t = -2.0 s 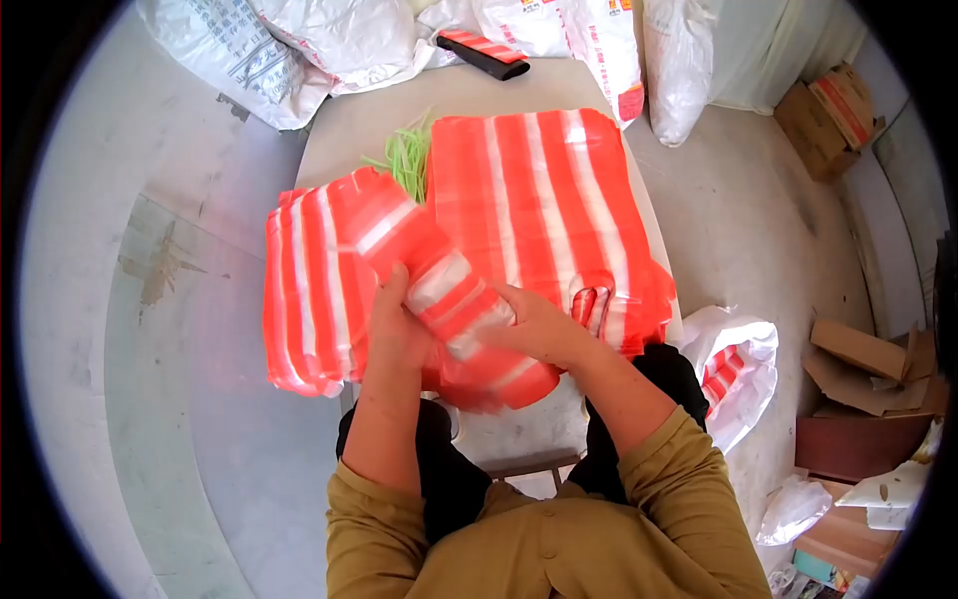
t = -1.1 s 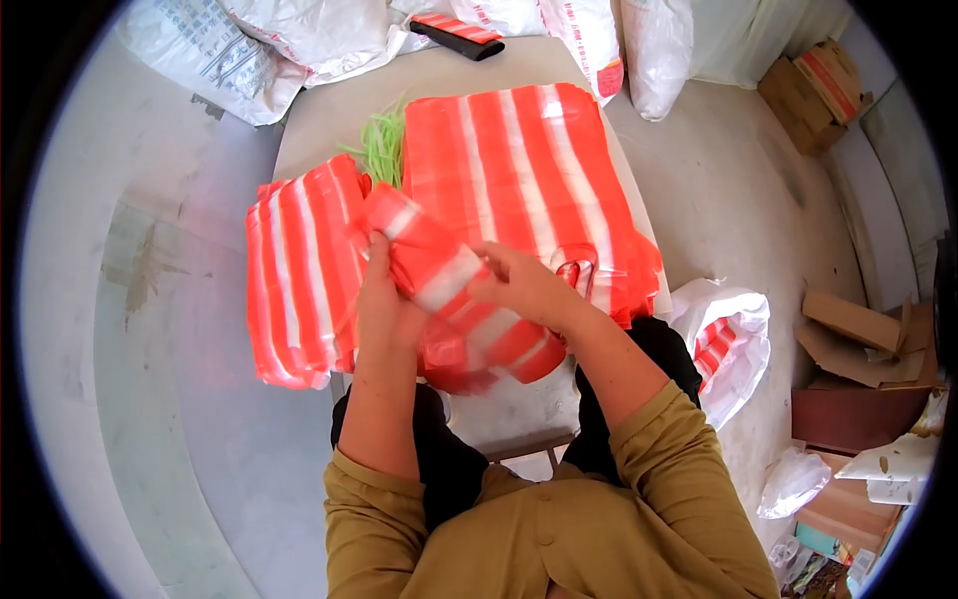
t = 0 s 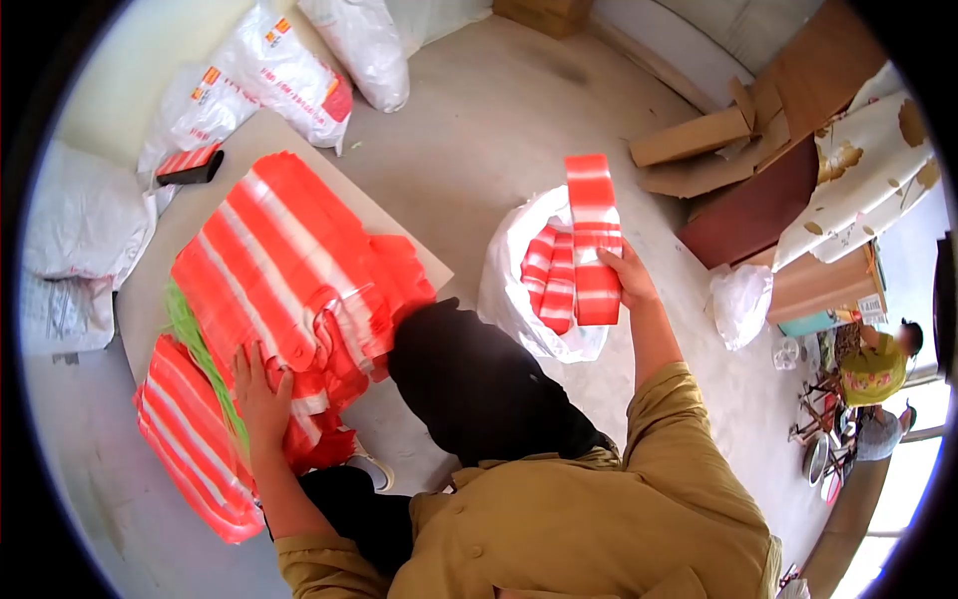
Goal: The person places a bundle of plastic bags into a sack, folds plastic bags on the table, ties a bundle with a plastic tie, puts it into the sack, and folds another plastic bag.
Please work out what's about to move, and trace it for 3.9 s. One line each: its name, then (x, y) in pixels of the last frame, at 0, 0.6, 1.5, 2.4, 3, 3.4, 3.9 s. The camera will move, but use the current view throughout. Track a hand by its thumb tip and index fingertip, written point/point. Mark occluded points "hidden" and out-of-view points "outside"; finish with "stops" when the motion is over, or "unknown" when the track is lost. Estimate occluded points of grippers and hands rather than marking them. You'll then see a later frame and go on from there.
red and white striped plastic bag bundle: (594, 240) (557, 282) (561, 271) (529, 254) stops
red and white striped plastic bag bundle: (281, 270) (281, 270) (281, 270) (271, 293) stops
left hand: (284, 374)/(254, 342) (279, 378)/(254, 341) (282, 380)/(254, 344) (231, 396)/(226, 376) (209, 380)/(216, 365) (213, 378)/(213, 362) (267, 426)/(258, 401)
right hand: (597, 248)/(597, 234) (554, 305)/(568, 290) (553, 305)/(552, 297) (308, 359)/(295, 351) (276, 316)/(279, 319) (273, 306)/(280, 313) (304, 368)/(285, 355)

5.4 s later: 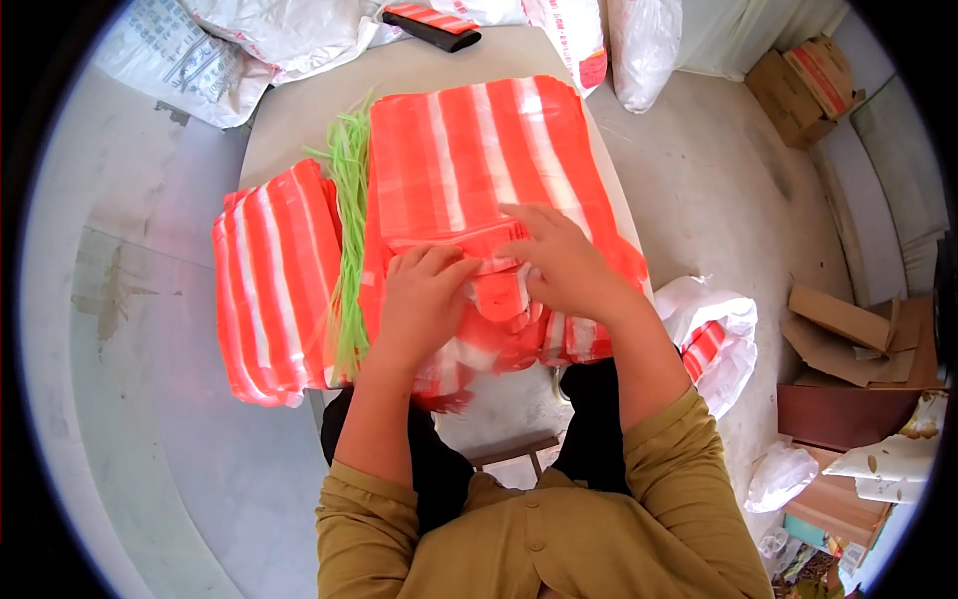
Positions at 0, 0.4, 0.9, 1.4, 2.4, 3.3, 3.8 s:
left hand: (453, 286)/(473, 261) (467, 297)/(487, 267) (479, 285)/(486, 255) (467, 242)/(473, 241) (473, 287)/(490, 266) (468, 289)/(491, 268) (486, 277)/(492, 258)
right hand: (526, 270)/(508, 254) (522, 295)/(518, 281) (513, 268)/(513, 263) (617, 187)/(604, 177) (595, 245)/(576, 226) (510, 248)/(502, 214) (529, 246)/(507, 223)

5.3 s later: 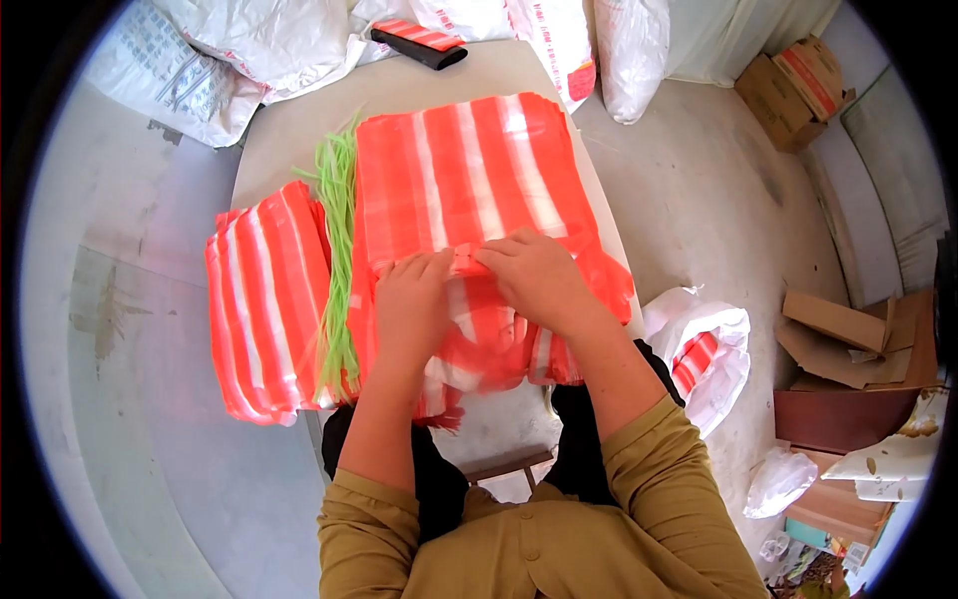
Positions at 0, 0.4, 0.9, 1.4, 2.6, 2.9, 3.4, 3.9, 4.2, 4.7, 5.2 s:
red and white striped plastic bag bundle: (467, 192) (467, 201) (451, 258) (449, 268) (450, 267) (452, 268) (450, 266) (446, 273) stops
left hand: (438, 279)/(451, 255) (405, 294)/(417, 275) (408, 341)/(423, 316) (392, 396)/(397, 346) (386, 314)/(389, 325) (385, 313)/(388, 327) (381, 312)/(381, 331) (383, 374)/(377, 342) (378, 370)/(381, 330) (365, 358)/(374, 330) (355, 339)/(356, 334)
right hand: (505, 273)/(483, 254) (502, 287)/(482, 267) (494, 359)/(486, 354) (514, 358)/(514, 355) (556, 299)/(556, 287) (552, 288)/(554, 286) (551, 275)/(552, 261) (561, 285)/(554, 284) (568, 325)/(548, 286) (584, 294)/(555, 282) (575, 275)/(568, 268)

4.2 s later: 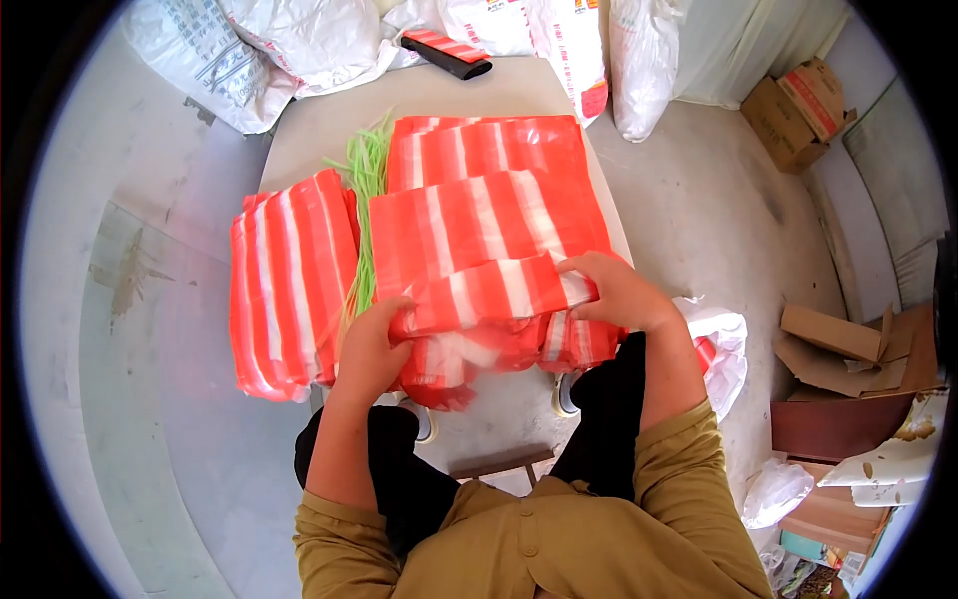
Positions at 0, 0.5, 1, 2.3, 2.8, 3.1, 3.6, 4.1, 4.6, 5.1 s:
left hand: (402, 340)/(409, 303) (391, 328)/(402, 302) (383, 309)/(384, 306) (395, 285)/(377, 259) (382, 287)/(378, 261) (390, 301)/(379, 266) (398, 303)/(409, 265) (393, 300)/(399, 277) (394, 270)/(369, 248) (395, 276)/(373, 249)
right hand: (579, 307)/(562, 271) (594, 281)/(568, 268) (586, 261)/(581, 256) (573, 224)/(574, 203) (579, 241)/(576, 214) (581, 271)/(559, 225) (581, 266)/(550, 234) (579, 256)/(566, 239) (558, 217)/(571, 193) (502, 280)/(489, 243)

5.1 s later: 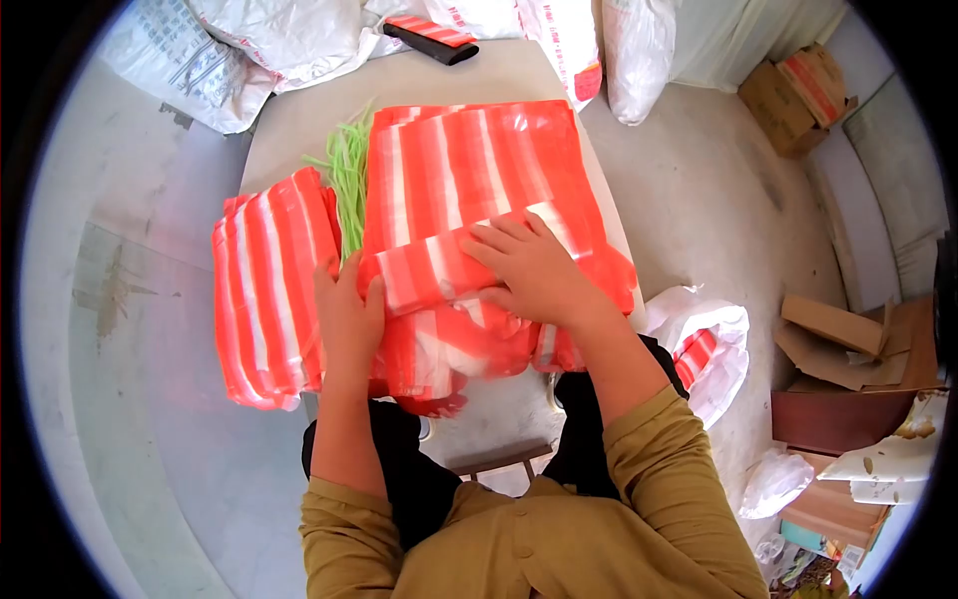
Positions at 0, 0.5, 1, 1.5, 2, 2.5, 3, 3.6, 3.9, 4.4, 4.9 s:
red and white striped plastic bag bundle: (464, 261) (466, 261) (468, 197) (452, 239) (493, 261) (507, 262) (493, 268) (504, 271) (459, 254) (484, 252) (491, 234)
left hand: (377, 280)/(353, 253) (459, 275)/(456, 238) (431, 259)/(430, 235) (461, 278)/(402, 225) (491, 319)/(453, 249) (501, 329)/(453, 240) (489, 304)/(479, 266) (507, 317)/(484, 265) (476, 294)/(437, 246) (369, 276)/(367, 262) (360, 271)/(354, 268)
right hand: (490, 283)/(475, 244) (499, 271)/(482, 240) (516, 225)/(543, 170) (455, 251)/(474, 204) (532, 193)/(534, 199) (539, 179)/(545, 187) (524, 188)/(530, 195) (536, 172)/(540, 156) (456, 256)/(468, 217) (485, 245)/(502, 209) (491, 228)/(504, 192)

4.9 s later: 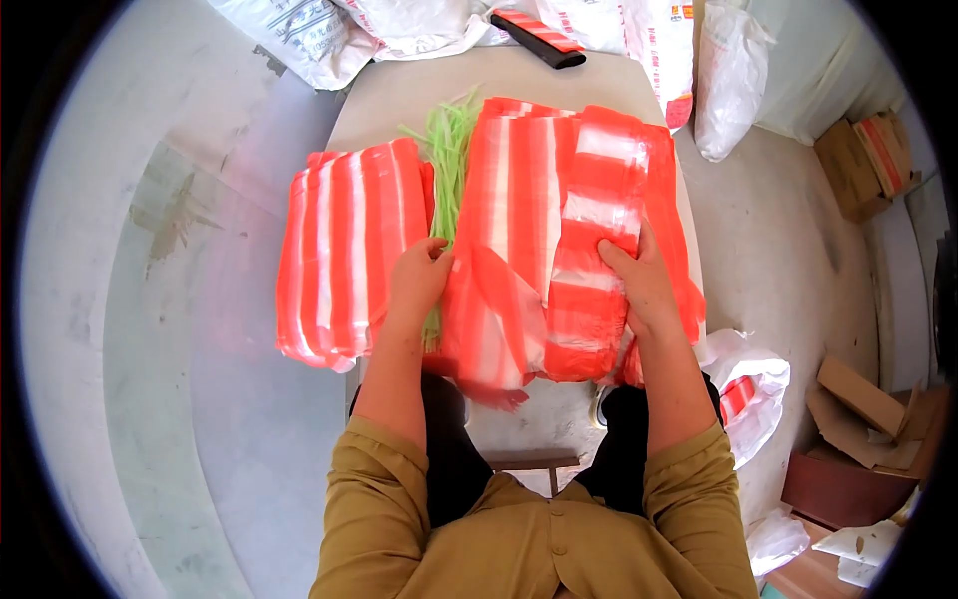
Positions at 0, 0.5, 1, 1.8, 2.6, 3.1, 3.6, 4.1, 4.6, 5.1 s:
red and white striped plastic bag bundle: (596, 244) (598, 245) (597, 244) (561, 252) (518, 280) (547, 299) (541, 302) (544, 310) stops
green plastic tie: hidden hidden hidden (495, 245) (558, 262) (582, 269) (504, 270) (521, 290) (507, 261) (521, 280)
left hand: (448, 251)/(441, 247) (448, 259)/(444, 254) (451, 252)/(452, 259) (490, 278)/(488, 258) (510, 279)/(510, 267) (534, 273)/(498, 255) (478, 280)/(476, 272) (521, 295)/(515, 256) (506, 273)/(501, 276) (513, 285)/(510, 277)
right hand: (600, 239)/(612, 207) (603, 239)/(615, 204) (601, 241)/(613, 203) (569, 268)/(575, 226) (580, 287)/(578, 275) (591, 272)/(582, 257) (530, 276)/(516, 259) (517, 291)/(504, 278) (526, 278)/(518, 257) (538, 279)/(527, 274)

